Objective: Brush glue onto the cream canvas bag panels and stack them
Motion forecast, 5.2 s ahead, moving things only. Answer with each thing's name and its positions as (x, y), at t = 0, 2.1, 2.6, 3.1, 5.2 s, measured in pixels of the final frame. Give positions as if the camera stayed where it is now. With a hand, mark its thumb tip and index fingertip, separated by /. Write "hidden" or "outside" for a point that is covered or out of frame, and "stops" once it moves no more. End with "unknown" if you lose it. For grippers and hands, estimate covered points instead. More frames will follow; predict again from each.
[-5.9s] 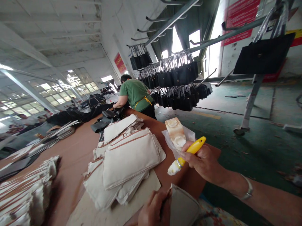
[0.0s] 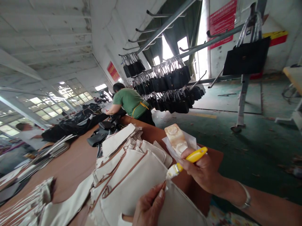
yellow-handled glue brush: (186, 163) (189, 143) (198, 151) (193, 158) hidden
cream canvas bag panel with brown trim: (172, 210) hidden (167, 212) (174, 218) outside
right hand: (182, 162)/(184, 166) (187, 147)/(185, 147) (195, 152)/(193, 152) (191, 154)/(192, 156) unknown

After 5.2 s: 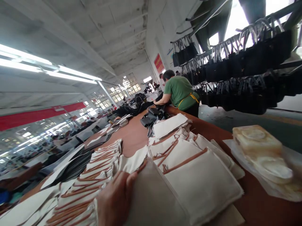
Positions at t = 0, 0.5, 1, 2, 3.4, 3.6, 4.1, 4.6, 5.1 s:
cream canvas bag panel with brown trim: (151, 201) (141, 170) stops
cream canvas bag panel with brown trim: (201, 185) (201, 185) (212, 179) outside hidden hidden outside outside outside
left hand: (126, 166)/(124, 176) (149, 138)/(149, 137) (205, 156)/(201, 155) outside/(292, 212) (196, 198)/(198, 213) (195, 202)/(193, 205) (222, 223)/(221, 225) unknown

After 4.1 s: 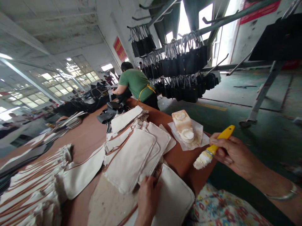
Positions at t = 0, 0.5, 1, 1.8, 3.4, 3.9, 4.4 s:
yellow-handled glue brush: (214, 148) (221, 148) (199, 149) (185, 150) hidden hidden (222, 154)
cream canvas bag panel with brown trim: (168, 198) (170, 196) (172, 194) (180, 195) (84, 166) stops
cream canvas bag panel with brown trim: (130, 158) (130, 158) (130, 158) (130, 158) (130, 158) (132, 153) (152, 177)
right hand: (211, 141)/(214, 144) (218, 140)/(221, 144) (198, 142)/(200, 145) (181, 147)/(183, 152) unknown

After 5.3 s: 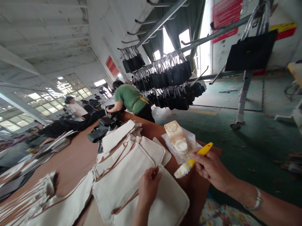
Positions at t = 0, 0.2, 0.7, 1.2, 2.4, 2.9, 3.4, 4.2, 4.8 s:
yellow-handled glue brush: (193, 161) (187, 158) (186, 161) (183, 168) (200, 142) (186, 134) (194, 142) (202, 141) (182, 161)
cream canvas bag panel with brown trim: (160, 201) (168, 204) (174, 210) (177, 223) hidden hidden (156, 209) (164, 216) (170, 221)
left hand: (160, 175)/(159, 173) (165, 180)/(164, 176) (174, 191)/(173, 186) (180, 206)/(179, 202) unknown
right hand: (191, 154)/(193, 157) (184, 154)/(186, 157) (180, 158)/(182, 162) (179, 164)/(183, 168) (196, 142)/(196, 145) (183, 139)/(182, 140) (192, 143)/(191, 144) (202, 138)/(206, 141) (180, 155)/(184, 158)

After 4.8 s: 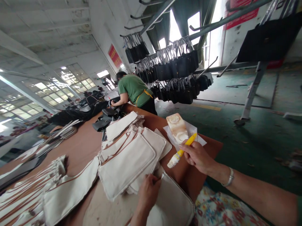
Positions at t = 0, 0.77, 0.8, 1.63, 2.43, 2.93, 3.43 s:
yellow-handled glue brush: (182, 151) (181, 157) (180, 160) (188, 170) hidden hidden (203, 154)
cream canvas bag panel with brown trim: (168, 202) (174, 203) (174, 202) (176, 214) (103, 215) (78, 180) (78, 180)
cream canvas bag panel with brown trim: (126, 163) (126, 163) (126, 163) (126, 163) (126, 163) (126, 163) (138, 163)
left hand: (158, 180)/(158, 183) (168, 182)/(170, 182) (168, 182)/(170, 182) (172, 200)/(176, 196) (71, 211)/(70, 219) (121, 144)/(121, 142) (140, 144)/(141, 147)
right hand: (181, 145)/(185, 148) (175, 156)/(178, 161) (175, 158)/(178, 162) (180, 170)/(186, 174) unknown

